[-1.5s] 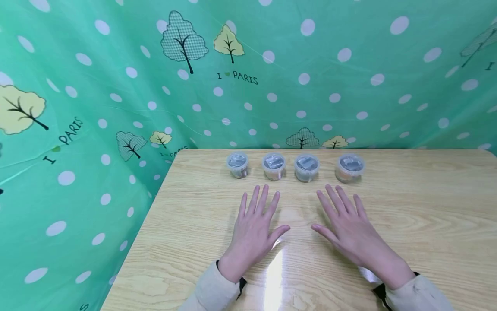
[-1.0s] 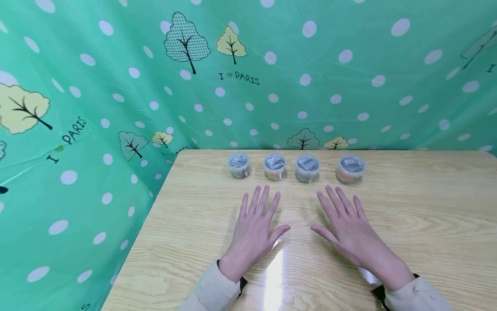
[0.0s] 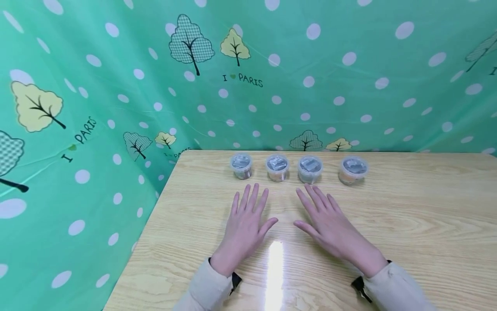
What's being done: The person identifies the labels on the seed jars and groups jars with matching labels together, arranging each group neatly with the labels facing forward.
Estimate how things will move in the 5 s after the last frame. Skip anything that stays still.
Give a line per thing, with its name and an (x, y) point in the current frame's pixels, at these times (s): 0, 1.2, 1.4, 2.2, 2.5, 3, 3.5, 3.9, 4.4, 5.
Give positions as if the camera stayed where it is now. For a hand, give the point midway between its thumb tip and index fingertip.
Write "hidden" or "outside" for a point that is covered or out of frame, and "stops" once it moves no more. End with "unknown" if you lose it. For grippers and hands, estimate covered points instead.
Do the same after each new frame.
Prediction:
right hand: (295, 206) (265, 192) (261, 190) (250, 178) (248, 174) (246, 167) (244, 163) stops

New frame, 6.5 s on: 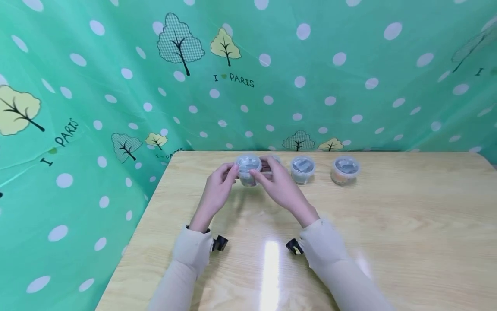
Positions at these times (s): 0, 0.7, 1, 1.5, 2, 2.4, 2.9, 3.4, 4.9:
clear seed jar with teal label: (248, 169) (270, 186) (280, 193) (291, 198) stops
left hand: (235, 165) (258, 181) (268, 188) (277, 190) (279, 189) (281, 189) (287, 192) (283, 189) (281, 187)
right hand: (251, 164) (274, 182) (285, 188) (298, 189) (299, 184) stops

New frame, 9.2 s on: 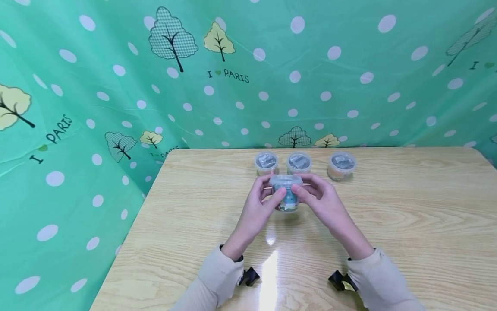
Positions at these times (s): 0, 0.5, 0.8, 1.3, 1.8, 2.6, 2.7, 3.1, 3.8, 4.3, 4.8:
clear seed jar with teal label: (287, 193) (285, 193) (285, 193) (286, 192) (284, 192) (286, 193) (287, 193) (284, 192) (285, 192) (276, 190) (265, 191)
left hand: (278, 182) (275, 181) (276, 182) (277, 181) (276, 181) (279, 182) (279, 182) (276, 182) (275, 182) (266, 182) (254, 182)
right hand: (291, 182) (294, 179) (292, 181) (292, 181) (294, 179) (292, 180) (292, 180) (294, 179) (293, 179) (282, 179) (268, 180)

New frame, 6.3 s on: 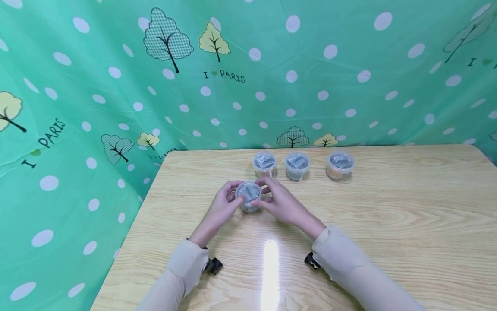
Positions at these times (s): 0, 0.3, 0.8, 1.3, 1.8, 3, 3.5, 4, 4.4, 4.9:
left hand: (241, 191) (242, 191) (240, 184) (241, 170) (245, 166) (252, 161) (253, 163) (252, 160) (252, 158) (254, 156)
right hand: (251, 193) (250, 194) (257, 182) (267, 168) (267, 164) (265, 161) (266, 162) (265, 159) (264, 158) (268, 156)

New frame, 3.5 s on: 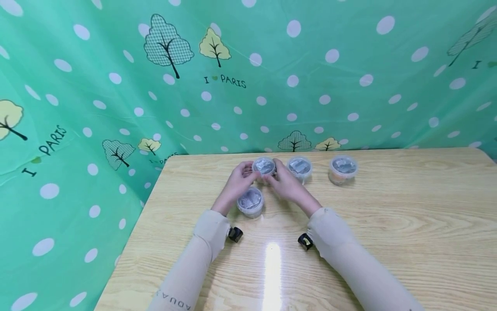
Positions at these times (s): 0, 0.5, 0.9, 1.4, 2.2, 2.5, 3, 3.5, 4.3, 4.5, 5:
clear seed jar with orange label: (264, 169) (262, 168) (262, 165) (265, 165) (272, 172) (275, 176) (282, 183) (286, 189) (288, 192) stops
left hand: (254, 167) (253, 164) (253, 162) (255, 161) (260, 166) (264, 169) (270, 176) (272, 181) (277, 185) stops
right hand: (267, 166) (266, 164) (265, 162) (270, 161) (276, 165) (280, 169) (288, 175) (292, 181) stops

